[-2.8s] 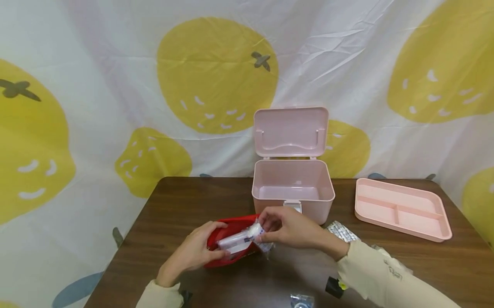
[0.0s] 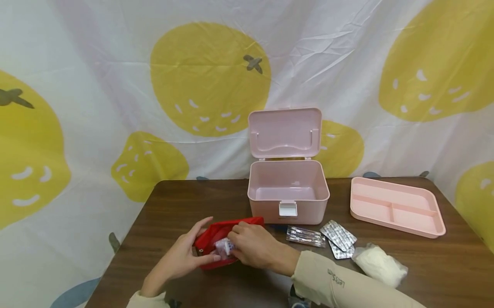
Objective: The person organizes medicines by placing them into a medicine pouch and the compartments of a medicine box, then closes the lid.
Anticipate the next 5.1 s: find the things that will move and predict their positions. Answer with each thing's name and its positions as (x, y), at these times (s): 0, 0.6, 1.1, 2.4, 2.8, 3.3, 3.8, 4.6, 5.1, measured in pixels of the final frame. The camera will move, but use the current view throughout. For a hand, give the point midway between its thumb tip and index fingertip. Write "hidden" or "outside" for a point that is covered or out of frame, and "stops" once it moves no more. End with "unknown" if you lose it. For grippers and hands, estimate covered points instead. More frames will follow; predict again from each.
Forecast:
red first aid pouch: (228, 242) (234, 238) (233, 240) (237, 237) (237, 237) (237, 236) (238, 234) (231, 234) (232, 236)
wrapped white bandage roll: (225, 247) (233, 241) (240, 235) stops
left hand: (222, 233) (217, 240) (216, 241) (218, 243) (217, 241) (216, 237) (218, 239) stops
right hand: (235, 241) (219, 251) (216, 256) (217, 252) (217, 252) (215, 251) (217, 252) (232, 243) (238, 240)

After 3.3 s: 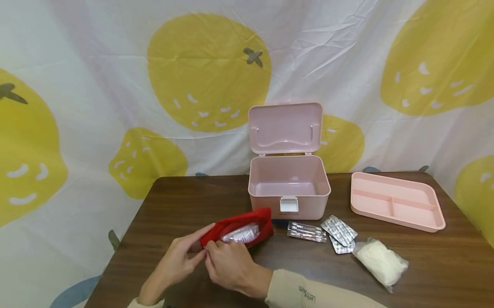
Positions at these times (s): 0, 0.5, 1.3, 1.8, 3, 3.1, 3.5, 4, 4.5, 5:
right hand: (216, 248) (218, 249) (233, 240) (239, 237) (246, 234) (249, 232) (257, 226) (270, 220) (278, 221) (276, 221)

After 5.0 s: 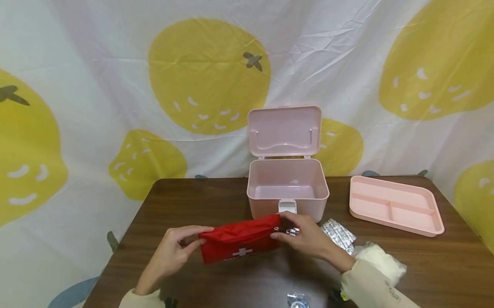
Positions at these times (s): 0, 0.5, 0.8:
red first aid pouch: (241, 240) (257, 222) hidden
left hand: (216, 232) (227, 208) unknown
right hand: (274, 224) (290, 209) unknown

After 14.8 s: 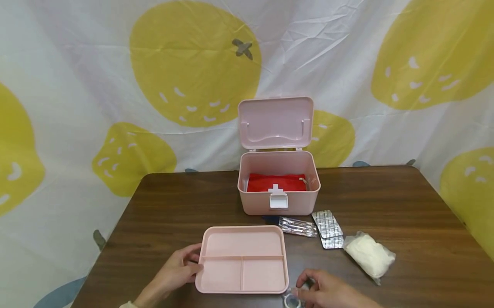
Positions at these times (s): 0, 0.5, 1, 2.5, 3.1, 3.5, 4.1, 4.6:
tape roll in clear packet: (293, 299) (292, 300) (303, 291) (268, 240) (266, 244) (267, 246) stops
left hand: (209, 251) (209, 250) (210, 250) (221, 237) stops
right hand: (296, 284) (296, 284) (303, 275) (267, 226) (266, 231) (266, 233) (279, 222) (298, 213)

